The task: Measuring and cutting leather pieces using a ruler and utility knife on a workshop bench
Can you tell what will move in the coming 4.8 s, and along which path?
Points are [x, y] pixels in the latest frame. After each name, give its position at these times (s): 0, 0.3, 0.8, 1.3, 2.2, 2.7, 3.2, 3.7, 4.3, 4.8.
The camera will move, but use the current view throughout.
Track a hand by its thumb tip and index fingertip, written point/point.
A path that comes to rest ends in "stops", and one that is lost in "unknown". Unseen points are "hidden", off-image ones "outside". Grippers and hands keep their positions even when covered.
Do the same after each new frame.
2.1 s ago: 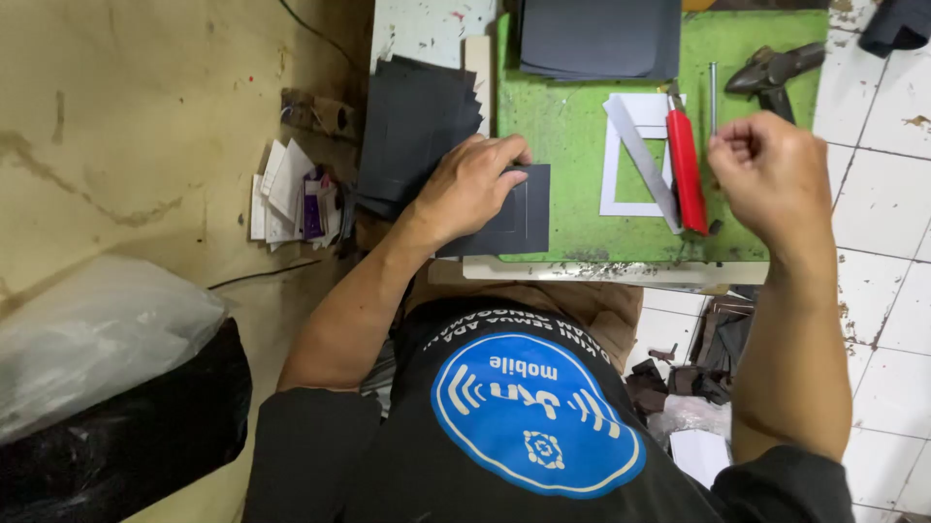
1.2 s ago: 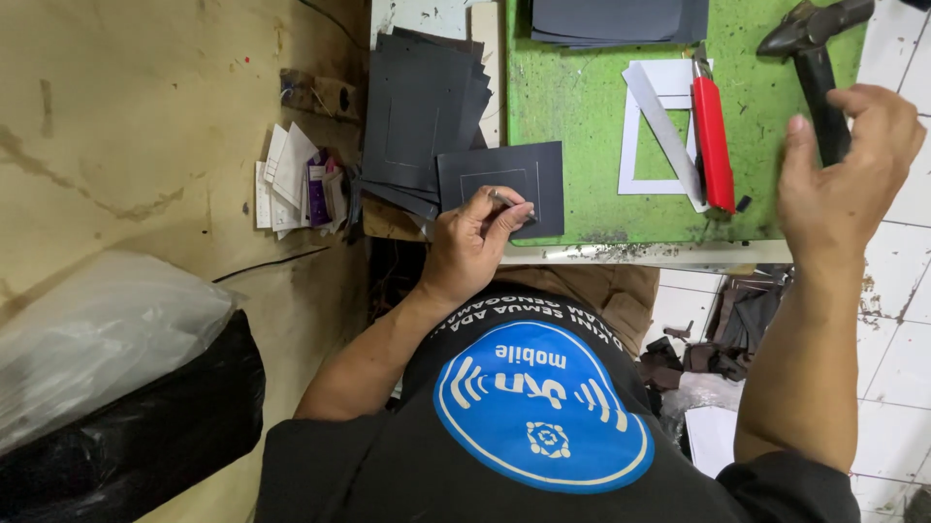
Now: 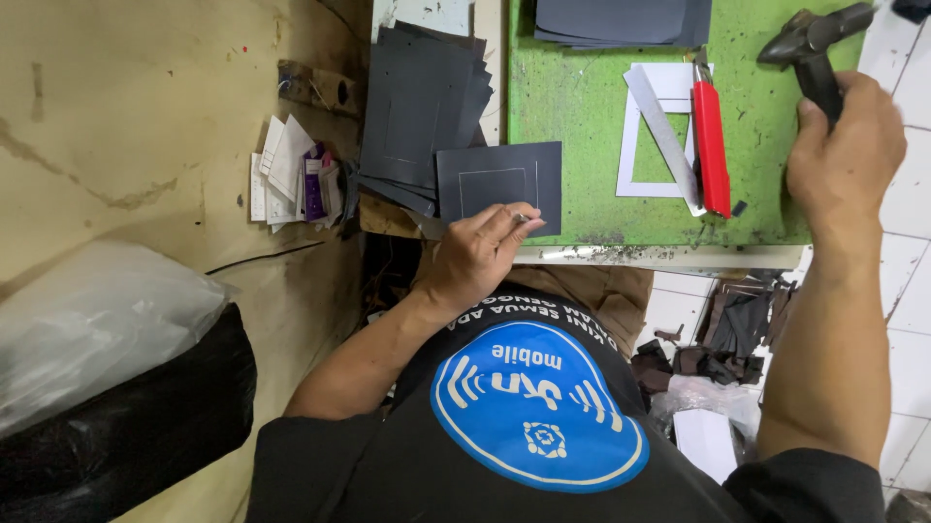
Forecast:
dark leather piece with traced rectangle: [499, 189] [499, 189] [499, 189] [499, 189] [522, 180] [528, 177] [543, 206] [562, 176] stops
thin metal hole punch: [522, 219] [550, 230] [557, 232] [460, 165] [479, 208] [485, 204] [530, 195] [495, 150] [513, 184] [497, 196]
ball-peen hammer: [818, 76] [713, 161] [645, 316] [659, 164] [651, 165] [651, 165] [651, 165] [651, 165] [642, 149] [647, 164]
left hand: [535, 230]/[537, 211] [543, 232]/[550, 214] [545, 233]/[552, 226] [480, 179]/[482, 181] [520, 212]/[487, 252] [525, 210]/[495, 245] [522, 222]/[500, 223] [490, 173]/[502, 156] [527, 201]/[530, 190] [512, 200]/[514, 197]
right hand: [812, 106]/[838, 82] [723, 199]/[717, 165] [664, 337]/[670, 283] [675, 208]/[678, 157] [553, 207]/[598, 134] [573, 204]/[598, 147] [585, 215]/[646, 133] [601, 207]/[619, 179] [633, 179]/[667, 141] [665, 196]/[668, 167]

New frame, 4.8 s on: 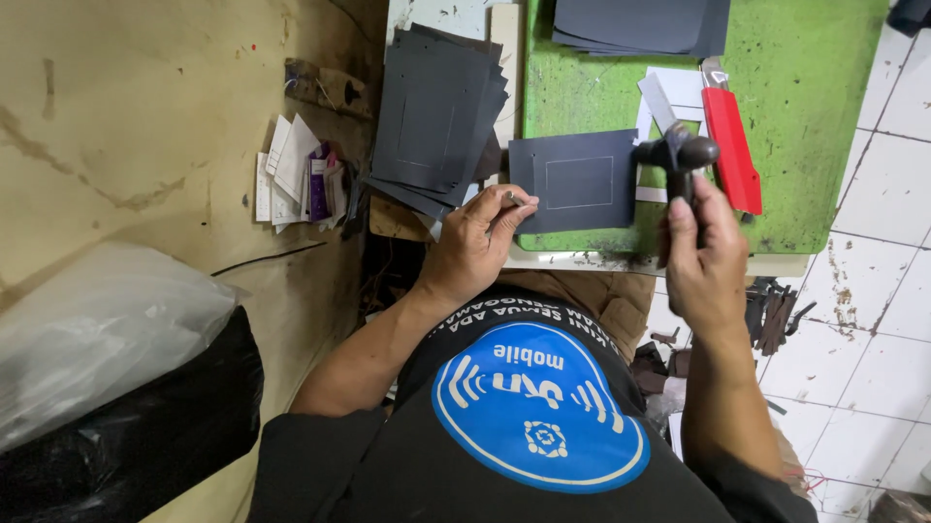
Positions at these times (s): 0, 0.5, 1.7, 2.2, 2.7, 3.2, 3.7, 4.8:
dark leather piece with traced rectangle: [573, 182] [573, 182] [573, 182] [573, 182] [573, 182] [573, 182] [576, 179] [599, 232]
thin metal hole punch: [514, 200] [513, 203] hidden [512, 201] [551, 139] [654, 202] hidden [767, 143]
ball-peen hammer: [679, 174] [642, 193] [592, 253] [718, 180] [806, 107] [802, 125] stops
left hand: [528, 205]/[530, 202] [530, 207]/[532, 205] [535, 227]/[552, 221] [520, 215]/[516, 198] [564, 173]/[554, 185] [657, 220]/[654, 203] [532, 193]/[518, 189] [573, 248]/[575, 239]
right hand: [680, 203]/[683, 175] [650, 221]/[648, 195] [622, 284]/[610, 230] [730, 219]/[740, 171] [802, 134]/[822, 98] [659, 180]/[657, 176] [764, 123]/[770, 118] [626, 193]/[623, 191]

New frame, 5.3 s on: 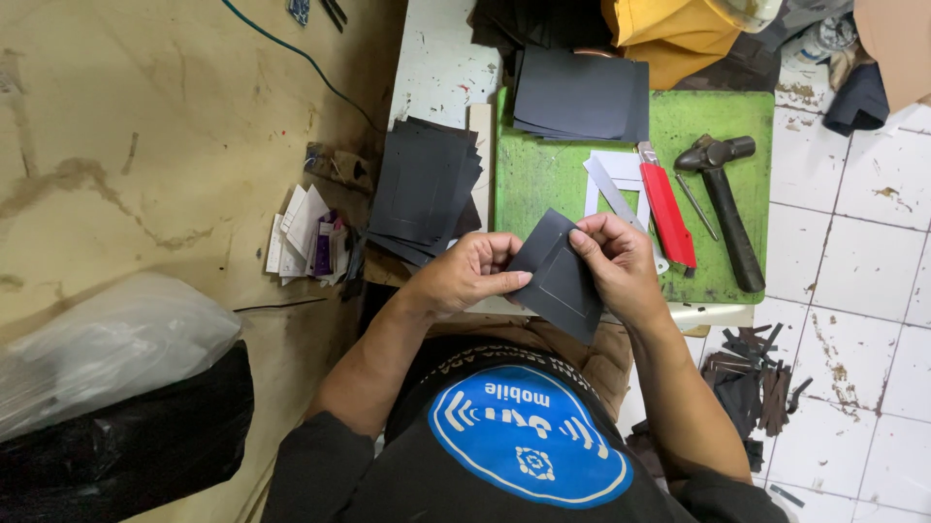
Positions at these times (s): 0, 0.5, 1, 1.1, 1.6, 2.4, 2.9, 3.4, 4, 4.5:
dark leather piece with traced rectangle: [556, 275] [539, 271] [556, 276] [558, 276] [554, 276] [414, 180] stops
left hand: [533, 278]/[536, 269] [523, 271]/[528, 258] [537, 272]/[540, 227] [534, 271]/[537, 230] [531, 260]/[531, 238] [495, 171]/[488, 140] [557, 250]/[559, 220] [558, 256]/[556, 230] [561, 255]/[558, 232] [564, 245]/[553, 198]
right hand: [571, 232]/[570, 232] [564, 231]/[565, 233] [557, 252]/[574, 236] [561, 246]/[578, 234] [564, 240]/[579, 233] [531, 245]/[528, 245] [528, 249]/[529, 241] [527, 258]/[531, 252] [530, 261]/[529, 248] [538, 259]/[539, 227]

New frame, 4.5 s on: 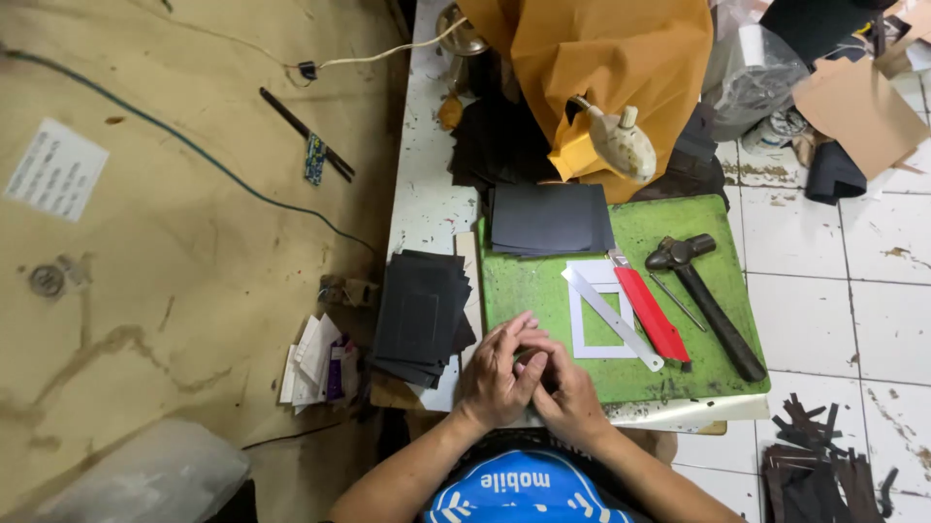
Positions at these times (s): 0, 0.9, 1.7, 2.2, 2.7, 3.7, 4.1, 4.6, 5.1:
white window template: [602, 308] [602, 308] [602, 308] [602, 308] [602, 308] [607, 311] [607, 310] [598, 311] [608, 372]
plain dark leather piece: [545, 218] [545, 218] [545, 218] [545, 218] [548, 220] [534, 364] [534, 359] [531, 374] [530, 373]
left hand: [543, 358]/[530, 314] [627, 461]/[598, 389] [603, 445]/[593, 393] [545, 324]/[551, 311] [547, 241]/[499, 216] [497, 329]/[503, 325] [513, 379]/[525, 380] [522, 434]/[522, 398] [513, 431]/[513, 392]
right hand: [526, 372]/[522, 342] [542, 437]/[525, 419] [558, 397]/[533, 387] [629, 355]/[625, 335] [677, 333]/[659, 299] [600, 370]/[593, 358] [601, 370]/[601, 363] [628, 349]/[618, 336] [636, 418]/[624, 408]

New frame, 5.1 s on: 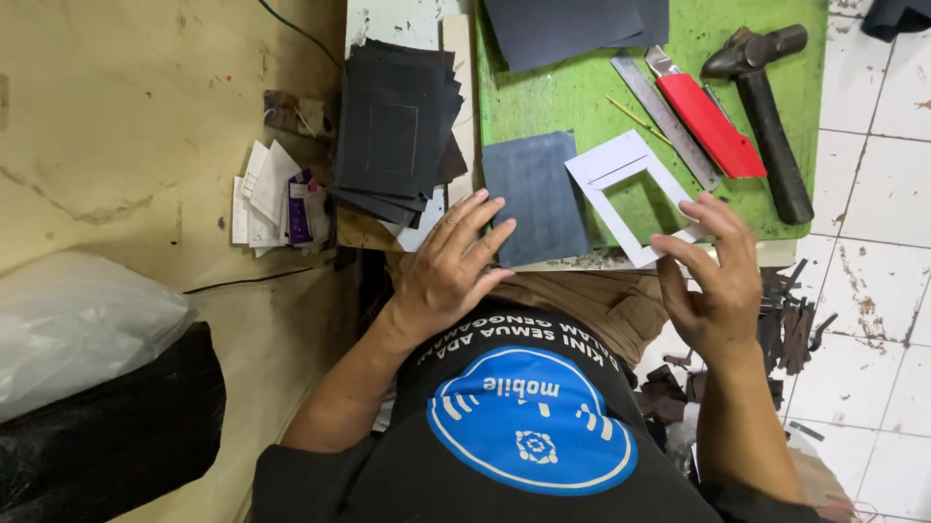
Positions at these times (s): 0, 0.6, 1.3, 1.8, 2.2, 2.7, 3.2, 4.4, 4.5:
white window template: [637, 198] [632, 207] [680, 175] [547, 153] stops
plain dark leather piece: [535, 199] [543, 193] [545, 173] [545, 164] stops
left hand: [510, 268]/[514, 222] [515, 243]/[528, 234] [518, 120]/[518, 107] [516, 189]/[508, 135] [516, 186]/[508, 135] [525, 191]/[511, 130] stops
right hand: [665, 251]/[655, 239] [660, 253]/[666, 218] [708, 208]/[704, 208] [584, 174]/[586, 129] [581, 173]/[581, 134] [579, 176]/[579, 140] [575, 169]/[575, 131] [585, 171]/[575, 129] [587, 174]/[575, 131]

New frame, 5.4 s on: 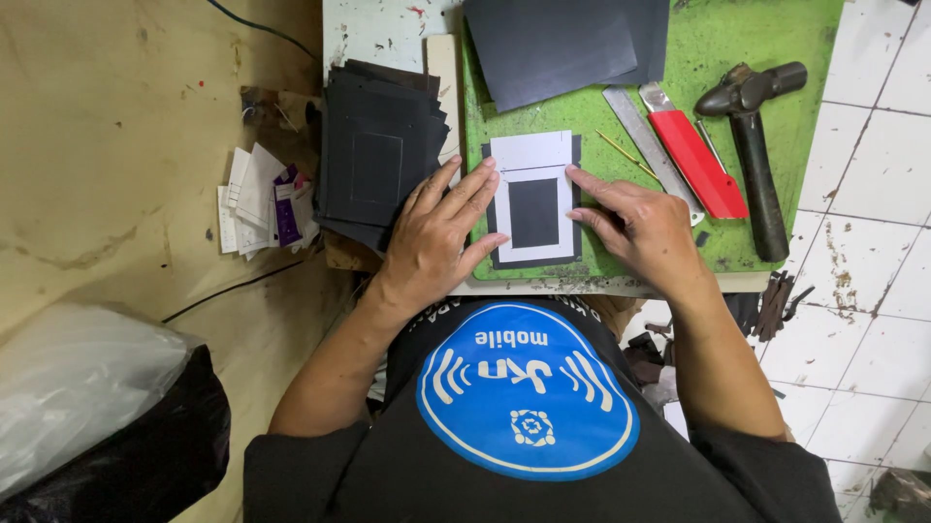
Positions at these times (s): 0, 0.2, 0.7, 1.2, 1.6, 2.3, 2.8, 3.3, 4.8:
left hand: [510, 238]/[500, 179] [510, 237]/[498, 179] [508, 239]/[497, 186] [507, 239]/[496, 187] [511, 242]/[497, 185] [510, 243]/[498, 185] [506, 244]/[496, 186] [504, 245]/[494, 189] [536, 248]/[540, 179]
right hand: [574, 218]/[565, 177] [573, 218]/[565, 174] [575, 219]/[567, 178] [574, 217]/[565, 177] [574, 216]/[565, 176] [573, 214]/[564, 170] [572, 216]/[563, 174] [569, 218]/[562, 177] [646, 169]/[652, 148]

